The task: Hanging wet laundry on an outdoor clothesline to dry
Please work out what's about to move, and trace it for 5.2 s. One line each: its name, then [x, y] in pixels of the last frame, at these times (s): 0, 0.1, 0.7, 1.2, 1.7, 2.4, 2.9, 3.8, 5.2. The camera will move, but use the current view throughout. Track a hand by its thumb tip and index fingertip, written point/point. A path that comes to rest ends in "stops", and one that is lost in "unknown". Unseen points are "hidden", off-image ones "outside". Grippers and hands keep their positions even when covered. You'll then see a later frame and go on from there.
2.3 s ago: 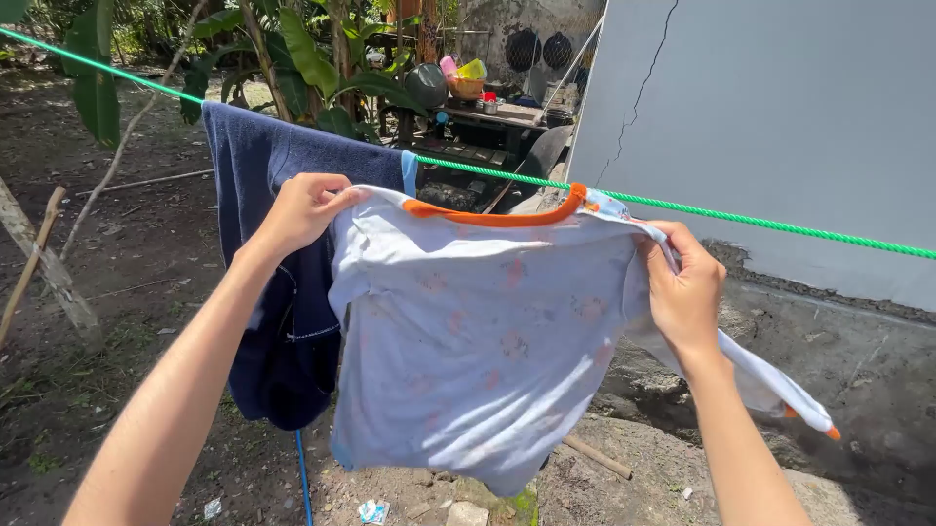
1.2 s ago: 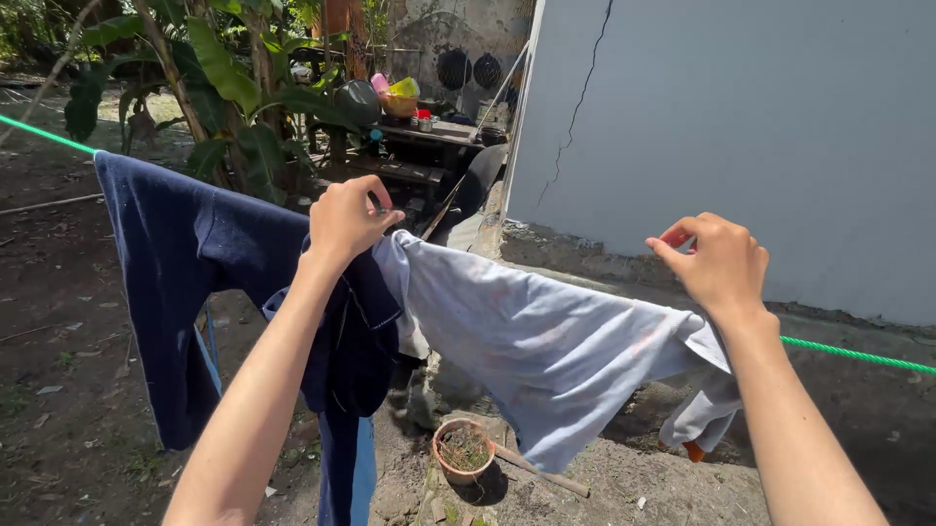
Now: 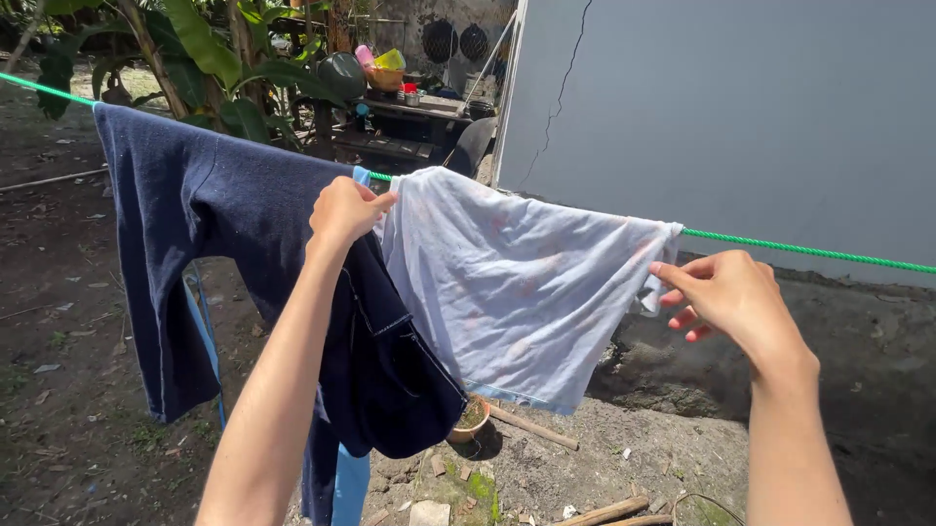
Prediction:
pale printed baby shirt with orange trim: [512, 285] [522, 292] [546, 264] [532, 302] [521, 285] stops
small navy shorts: [398, 365] [347, 361] [414, 344] [364, 336] [374, 337] [507, 458] [738, 522] [747, 444] [795, 361]
left hand: [396, 194]/[383, 218] [413, 203]/[399, 209] [403, 169]/[404, 185] [383, 175]/[371, 187] [388, 210]/[329, 182] [500, 435]/[509, 393] [711, 462]/[770, 488] [722, 369]/[723, 357] [686, 241]/[664, 251]
right hand: [651, 269]/[657, 296] [624, 259]/[637, 267] [707, 198]/[704, 214] [668, 230]/[680, 239] [644, 263]/[652, 261] [583, 373]/[591, 394] [737, 372]/[739, 394] [863, 451]/[830, 445] outside

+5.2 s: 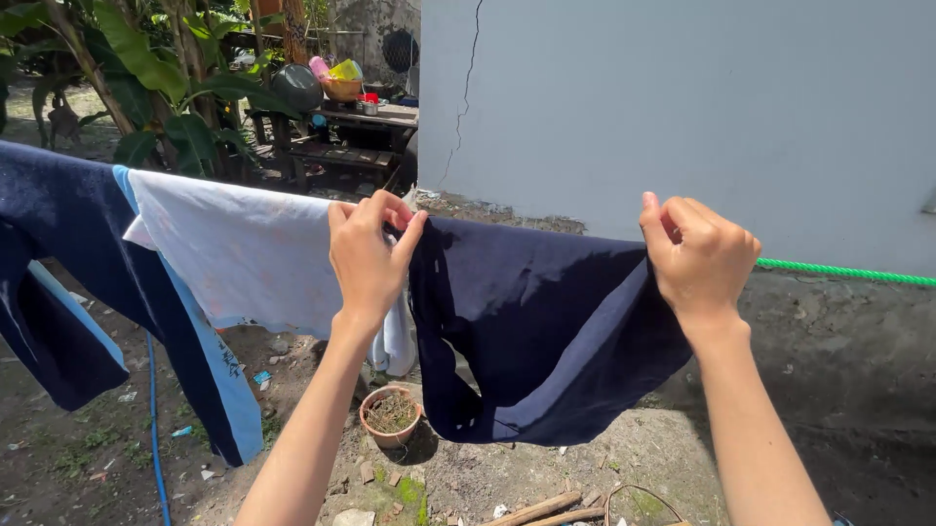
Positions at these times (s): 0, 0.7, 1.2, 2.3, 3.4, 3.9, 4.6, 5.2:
small navy shorts: [534, 329] [568, 323] [590, 325] [550, 331] hidden hidden hidden hidden
left hand: [427, 216]/[406, 227] [413, 193]/[394, 177] [453, 212]/[447, 220] [424, 222]/[417, 233] outside unknown
right hand: [655, 196]/[669, 244] [761, 193]/[755, 241] [762, 321]/[767, 344] [731, 243]/[733, 292] unknown

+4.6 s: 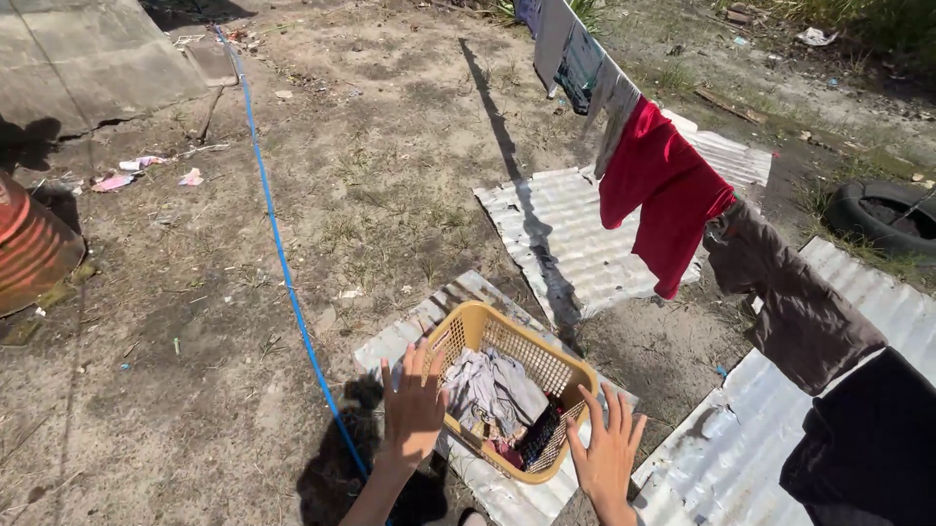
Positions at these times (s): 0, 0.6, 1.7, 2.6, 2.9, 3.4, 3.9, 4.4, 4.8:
pale lilac shorts: [471, 387] [471, 387] [471, 387] [471, 387] [471, 387] [471, 387] [471, 387] [461, 396] [478, 361]
gray shorts with neon green trim: [512, 392] [512, 392] [515, 356] [509, 338] [518, 353] [512, 321] [474, 394] [447, 400] [450, 376]
left hand: [448, 388]/[441, 350] [472, 376]/[469, 354] [507, 353]/[512, 351] [516, 327]/[527, 317] [492, 305]/[515, 303] [500, 336]/[509, 290] [467, 406]/[463, 406] [438, 393]/[442, 387] [460, 365]/[464, 358]
right hand: [567, 419]/[580, 389] [521, 417]/[535, 409] [538, 320]/[539, 328] [521, 334]/[523, 328] [545, 403]/[558, 387] [526, 338]/[523, 331] [497, 386]/[496, 390] [472, 390]/[474, 382] [500, 361]/[499, 370]

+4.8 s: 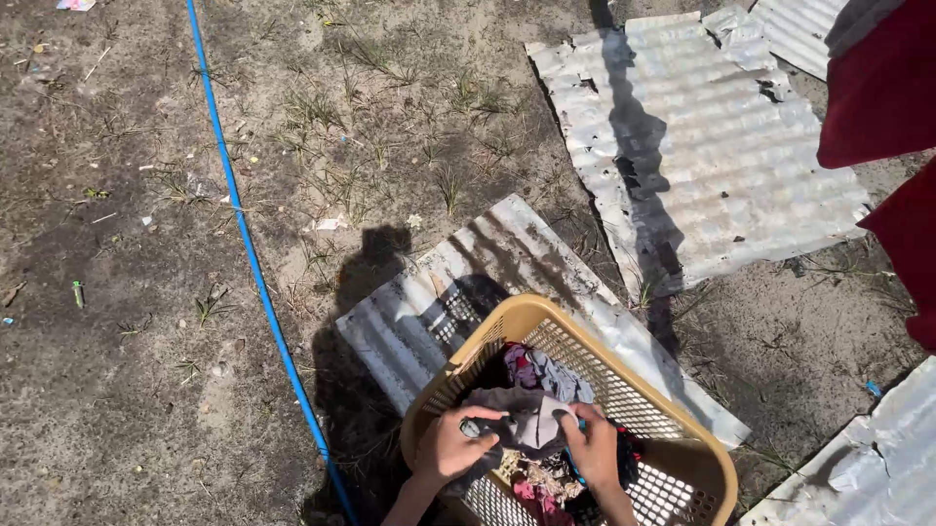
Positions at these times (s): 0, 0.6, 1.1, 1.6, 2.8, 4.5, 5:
pale lilac shorts: [526, 418] outside outside outside hidden hidden hidden
gray shorts with neon green trim: [475, 456] [618, 500] [520, 498] [481, 419] hidden hidden hidden
left hand: [495, 437]/[501, 419] [662, 501]/[627, 485] [554, 415]/[530, 412] [544, 400]/[535, 392] unknown
right hand: [562, 410]/[556, 417] outside outside/[787, 520] outside unknown

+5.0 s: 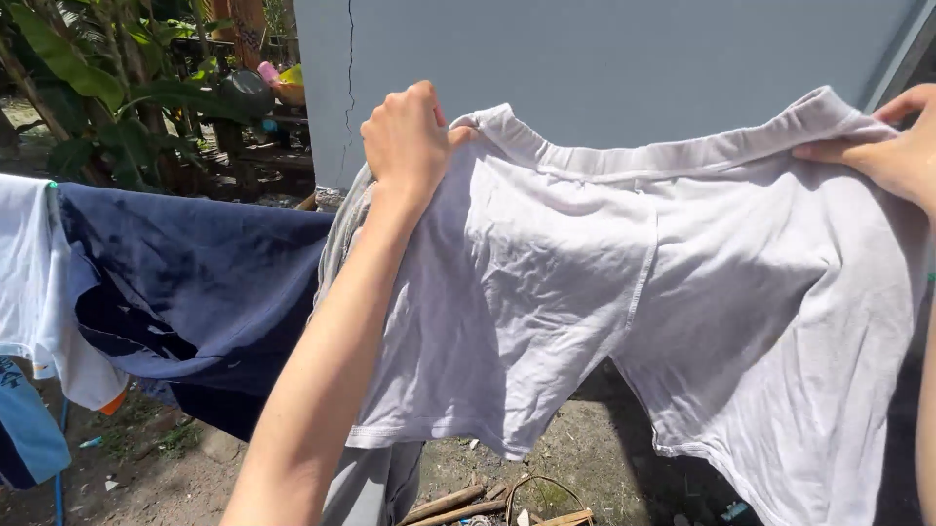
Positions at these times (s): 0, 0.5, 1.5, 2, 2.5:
pale lilac shorts: [636, 285] [614, 409] [615, 380] [652, 390] [652, 390]
gray shorts with neon green trim: [366, 460] [352, 437] [383, 507] outside outside
left hand: [470, 134]/[434, 126] [474, 289]/[445, 294] [451, 281]/[429, 271] [684, 390]/[631, 362] [929, 493]/[901, 427]
right hand: [795, 152]/[880, 133] [812, 267]/[833, 338] [769, 299]/[773, 335] [660, 504]/[664, 402] outside

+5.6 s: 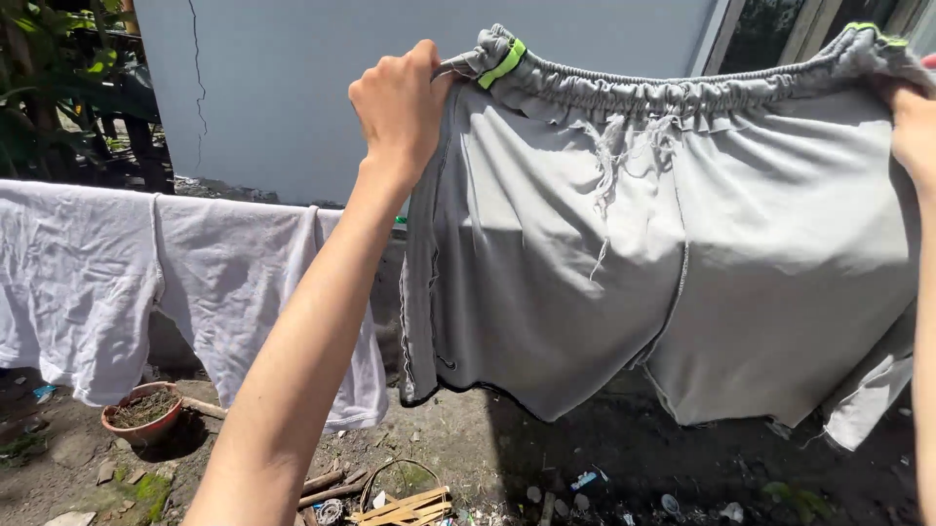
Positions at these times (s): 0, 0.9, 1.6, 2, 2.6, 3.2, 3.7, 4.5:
gray shorts with neon green trim: [665, 241] [646, 365] [610, 370] [610, 370] hidden hidden hidden hidden
left hand: [452, 79]/[428, 88] [463, 253]/[429, 286] [612, 410]/[640, 360] outside unknown
right hand: [835, 98]/[890, 89] [851, 272]/[844, 320] [820, 470]/[837, 424] outside unknown

